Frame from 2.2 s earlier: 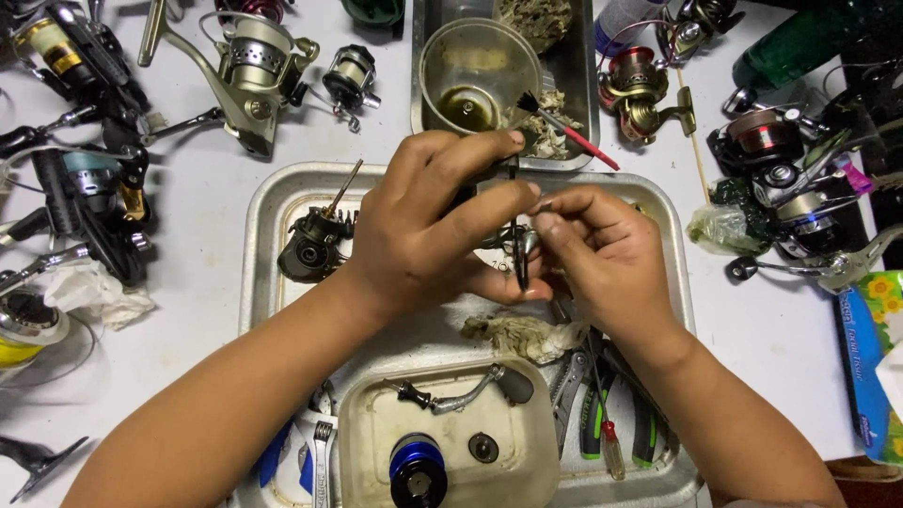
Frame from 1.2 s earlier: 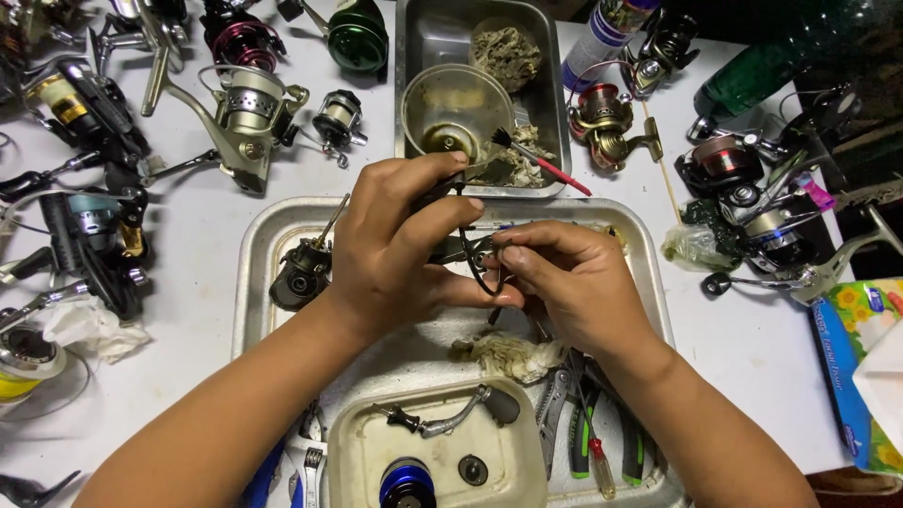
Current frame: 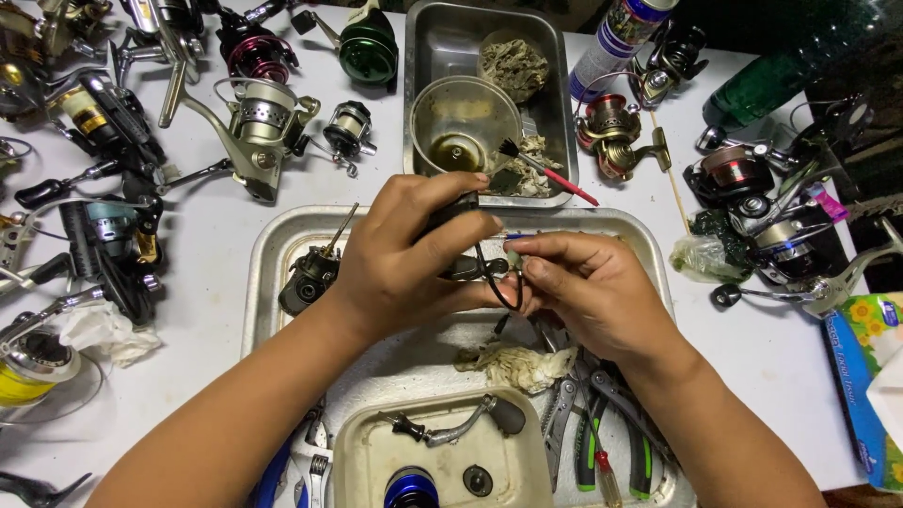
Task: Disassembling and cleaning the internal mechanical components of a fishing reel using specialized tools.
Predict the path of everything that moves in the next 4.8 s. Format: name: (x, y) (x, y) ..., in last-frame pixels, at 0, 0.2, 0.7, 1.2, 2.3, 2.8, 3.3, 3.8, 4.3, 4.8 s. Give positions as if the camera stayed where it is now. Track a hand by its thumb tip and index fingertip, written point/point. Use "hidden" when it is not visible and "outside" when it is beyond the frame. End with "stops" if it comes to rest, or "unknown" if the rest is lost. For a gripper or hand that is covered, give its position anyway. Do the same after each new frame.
black reel rotor with bail wire: (463, 243) (461, 246) (467, 259) (469, 260) (461, 245) (461, 245) (466, 262) (470, 262) (471, 263) (468, 256)
left hand: (504, 304)/(492, 216) (501, 311)/(488, 222) (509, 316)/(501, 249) (515, 296)/(507, 259) (506, 309)/(494, 242) (509, 303)/(497, 235) (508, 305)/(504, 263) (514, 285)/(534, 290) (519, 293)/(540, 291) (502, 263)/(529, 282)
right hand: (531, 271)/(511, 247) (530, 271)/(509, 251) (526, 263)/(514, 251) (525, 255)/(513, 244) (536, 258)/(519, 250) (536, 254)/(518, 242) (522, 268)/(508, 245) (510, 283)/(504, 256) (521, 276)/(508, 274) (518, 269)/(506, 270)

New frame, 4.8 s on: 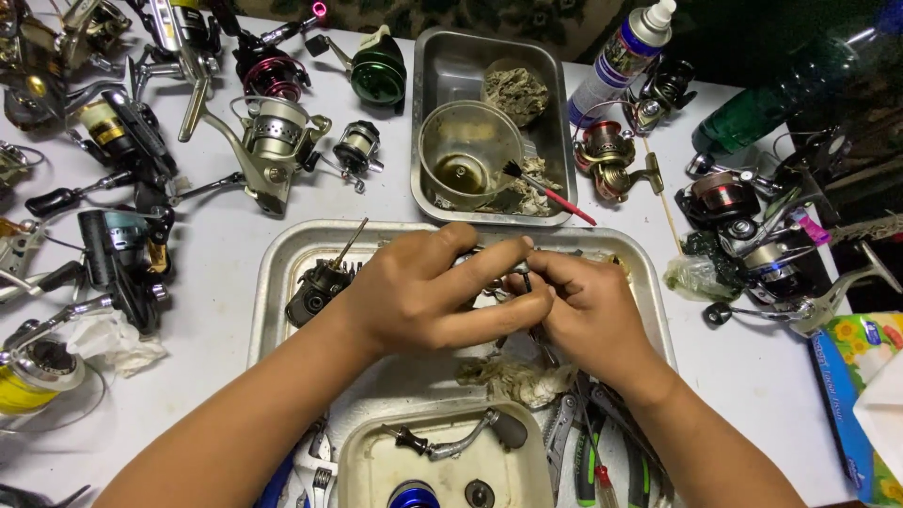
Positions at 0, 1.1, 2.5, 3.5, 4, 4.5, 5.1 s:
black reel rotor with bail wire: (477, 268) (471, 260) (463, 239) (445, 230) (433, 224) (429, 221) (423, 216)
left hand: (512, 274)/(538, 293) (523, 320)/(517, 269) (513, 320)/(500, 239) (496, 271)/(466, 194) (480, 253)/(459, 186) (486, 253)/(450, 188) (473, 243)/(443, 182)
right hand: (522, 281)/(510, 283) (529, 272)/(515, 257) (534, 276)/(520, 254) (566, 263)/(536, 221) (574, 277)/(531, 238) (574, 297)/(547, 245) (566, 262)/(552, 221)

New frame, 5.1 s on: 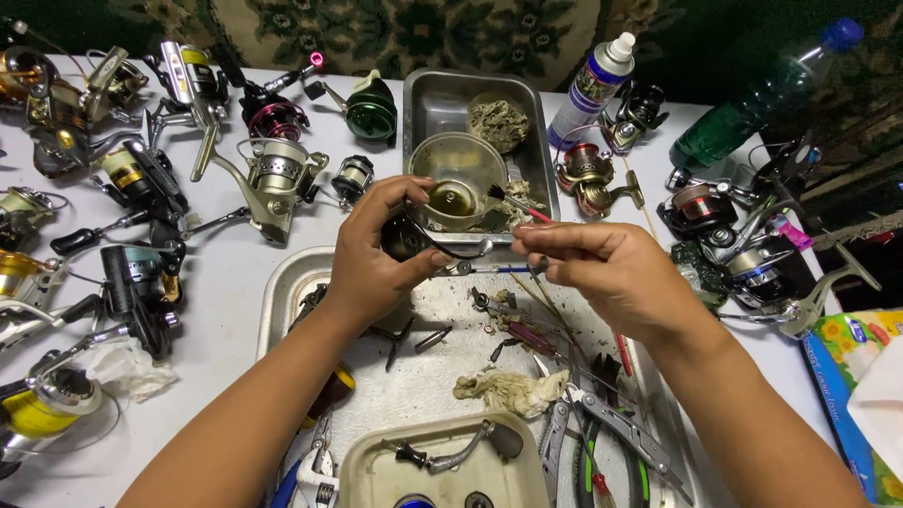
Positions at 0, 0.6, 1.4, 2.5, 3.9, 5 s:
black reel rotor with bail wire: (406, 237) (386, 223) (386, 225) (425, 250) (446, 278) (456, 271)
left hand: (451, 258)/(423, 206) (423, 233)/(397, 186) (424, 221)/(404, 187) (460, 259)/(426, 221) (449, 236)/(441, 231) (493, 291)/(459, 247)
right hand: (542, 273)/(527, 236) (486, 300)/(479, 292) (499, 246)/(504, 236) (503, 255)/(490, 236) (501, 260)/(493, 246) (493, 267)/(487, 252)

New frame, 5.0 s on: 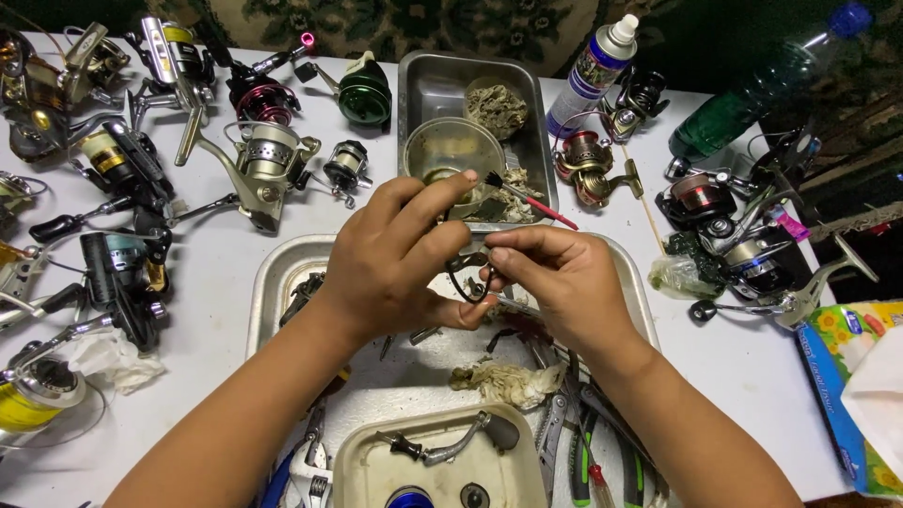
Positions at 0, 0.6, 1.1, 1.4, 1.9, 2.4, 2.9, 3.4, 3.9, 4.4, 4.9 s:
black reel rotor with bail wire: (454, 261) (451, 252) (478, 261) (477, 266) (474, 265) (454, 252) (442, 256) (445, 254) (442, 257) (447, 250) (449, 260)
left hand: (493, 283)/(458, 237) (506, 317)/(497, 257) (503, 276)/(536, 277) (515, 290)/(532, 291) (507, 281)/(521, 292) (498, 298)/(481, 247) (491, 299)/(464, 228) (488, 294)/(456, 249) (485, 313)/(468, 234) (499, 295)/(484, 288) (499, 286)/(503, 301)
right hand: (492, 257)/(487, 242) (497, 254)/(492, 237) (523, 270)/(498, 272) (521, 293)/(528, 302) (506, 275)/(502, 292) (507, 266)/(489, 249) (505, 259)/(489, 246) (508, 249)/(490, 249) (511, 253)/(491, 255) (497, 267)/(488, 266) (505, 264)/(504, 271)

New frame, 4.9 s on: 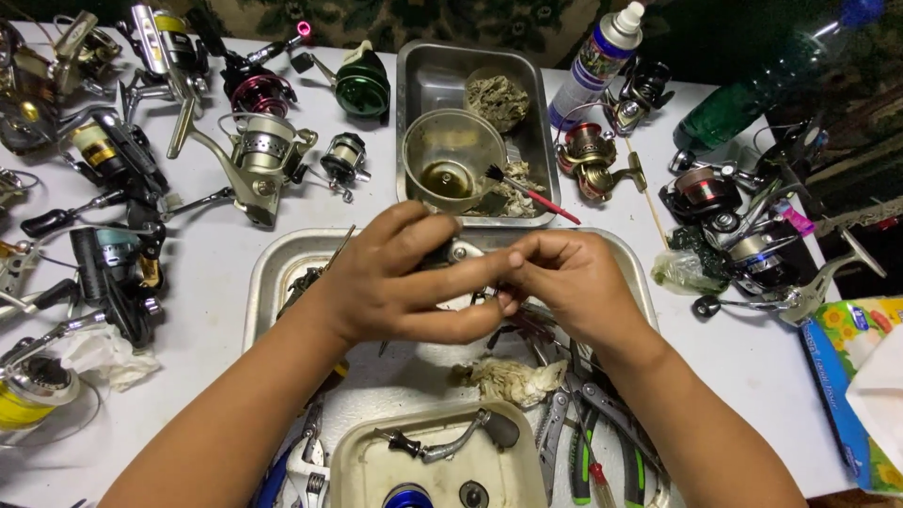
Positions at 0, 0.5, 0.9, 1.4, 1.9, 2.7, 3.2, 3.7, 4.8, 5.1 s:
black reel rotor with bail wire: (444, 260) (446, 246) (439, 244) (415, 245) (424, 253) (428, 247) (427, 255) (430, 257) (448, 305) (453, 305)
stained off-white rag: (512, 380) (512, 380) (512, 380) (512, 380) (512, 380) (512, 380) (494, 388) (528, 295) (505, 304) (497, 276)
left hand: (496, 287)/(499, 303) (488, 313)/(469, 249) (471, 270)/(448, 228) (365, 177)/(410, 186) (391, 191)/(426, 192) (419, 233)/(422, 205) (422, 226)/(425, 197) (443, 255)/(435, 210) (467, 239)/(461, 236) (462, 233)/(465, 242)
right hand: (502, 263)/(501, 271) (515, 263)/(504, 256) (519, 264)/(502, 245) (544, 244)/(547, 231) (503, 251)/(507, 246) (515, 250)/(521, 252) (492, 386)/(488, 365) (542, 276)/(534, 259) (512, 277)/(501, 266) (514, 283)/(506, 268)

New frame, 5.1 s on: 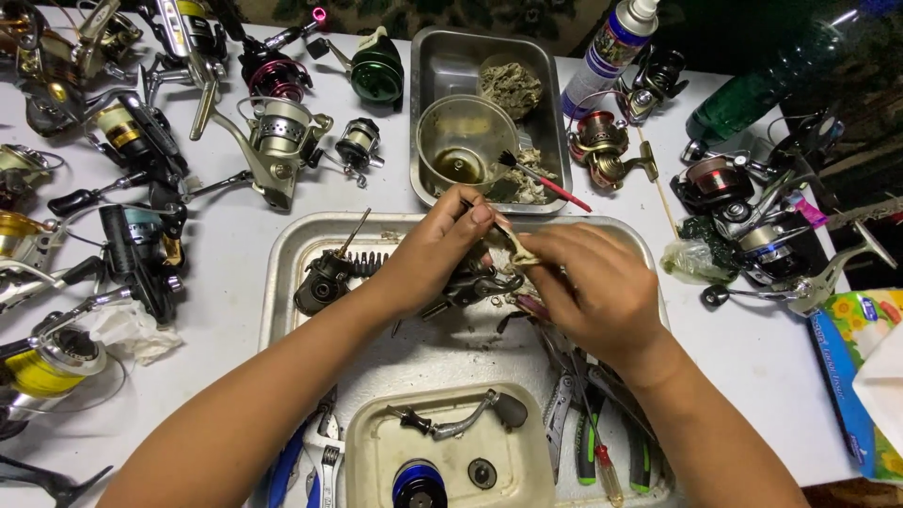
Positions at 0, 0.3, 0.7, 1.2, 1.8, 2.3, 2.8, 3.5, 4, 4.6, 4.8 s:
black reel rotor with bail wire: (468, 279) (461, 281) (467, 275) (463, 275) (482, 295) (471, 300) (480, 309) (489, 291) (492, 297) (485, 291) (485, 275)
stained off-white rag: (514, 250) (519, 290) (519, 244) (531, 282) (541, 272) (559, 262) (539, 256) (554, 283) (540, 248) (537, 272) (552, 265)
left hand: (479, 209)/(481, 220) (489, 222)/(476, 218) (468, 207)/(472, 221) (472, 204)/(467, 210) (482, 207)/(502, 205) (485, 203)/(490, 211) (501, 211)/(512, 215) (523, 242)/(523, 243) (508, 229)/(513, 231) (513, 243)/(513, 241) (508, 234)/(508, 231)
right hand: (529, 258)/(522, 242) (522, 262)/(499, 264) (527, 258)/(528, 250) (545, 238)/(530, 229) (534, 250)/(537, 229) (571, 237)/(554, 217) (536, 242)/(543, 228) (539, 251)/(533, 244) (541, 239)/(538, 233) (535, 246)/(532, 232) (558, 234)/(548, 199)

